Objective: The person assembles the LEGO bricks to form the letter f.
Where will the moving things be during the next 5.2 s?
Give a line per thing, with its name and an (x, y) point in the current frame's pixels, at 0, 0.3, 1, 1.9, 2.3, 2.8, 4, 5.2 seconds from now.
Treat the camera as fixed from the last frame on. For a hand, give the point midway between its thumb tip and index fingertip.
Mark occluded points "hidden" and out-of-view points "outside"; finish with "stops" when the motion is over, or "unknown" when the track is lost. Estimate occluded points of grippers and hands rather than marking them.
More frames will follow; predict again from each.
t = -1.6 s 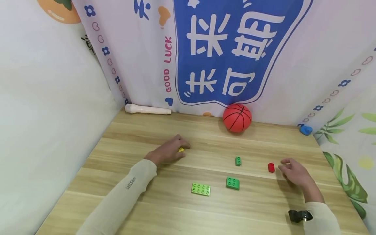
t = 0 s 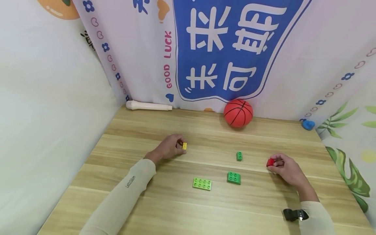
small red brick: (270, 163) (263, 156) (195, 139) (183, 143) stops
right hand: (264, 163) (255, 155) (190, 139) (177, 145) (177, 145) (178, 145) (178, 146) (195, 176)

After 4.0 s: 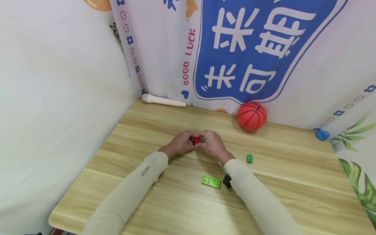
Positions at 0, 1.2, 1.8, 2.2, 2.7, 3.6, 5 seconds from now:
lime green flat 2x4 brick: (211, 181) (211, 181) (211, 181) (211, 180) (208, 179) (211, 143) (198, 138)
right hand: (191, 142) (206, 173) (206, 183) (204, 181) (201, 179) (203, 144) (191, 140)

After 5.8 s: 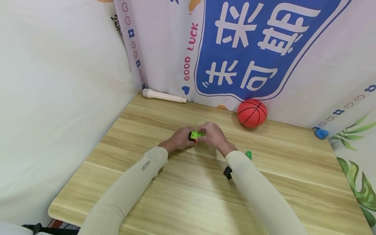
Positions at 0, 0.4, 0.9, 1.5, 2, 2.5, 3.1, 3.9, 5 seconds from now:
small green 1x2 brick: (249, 155) (249, 155) (249, 155) (249, 155) (249, 155) (249, 155) (244, 156) (247, 156) (206, 132)
right hand: (191, 137) (191, 137) (191, 137) (191, 136) (216, 138) (240, 152) (236, 157) (240, 157) (200, 133)

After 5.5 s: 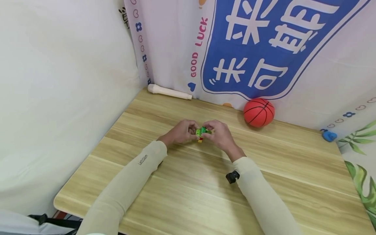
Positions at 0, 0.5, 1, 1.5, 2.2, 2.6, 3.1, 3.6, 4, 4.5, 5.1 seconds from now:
wide green curved brick: (246, 175) (246, 175) (246, 175) (246, 175) (246, 175) (246, 175) (246, 175) (246, 175) (246, 175) (243, 174) (237, 171)
right hand: (196, 131) (196, 131) (195, 131) (195, 131) (195, 132) (196, 132) (196, 132) (221, 147) (247, 180) (239, 181) (231, 168)

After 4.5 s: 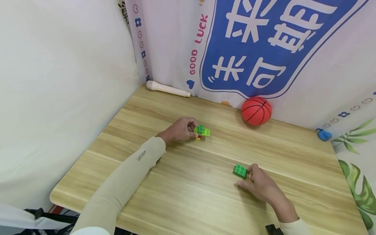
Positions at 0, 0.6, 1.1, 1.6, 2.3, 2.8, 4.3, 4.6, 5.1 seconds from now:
wide green curved brick: (240, 171) (235, 169) (234, 169) (234, 168) (234, 146) (213, 125) (205, 126) stops
right hand: (236, 178) (228, 165) (226, 169) (226, 169) (227, 147) (206, 126) (197, 127) (197, 128) (204, 134)

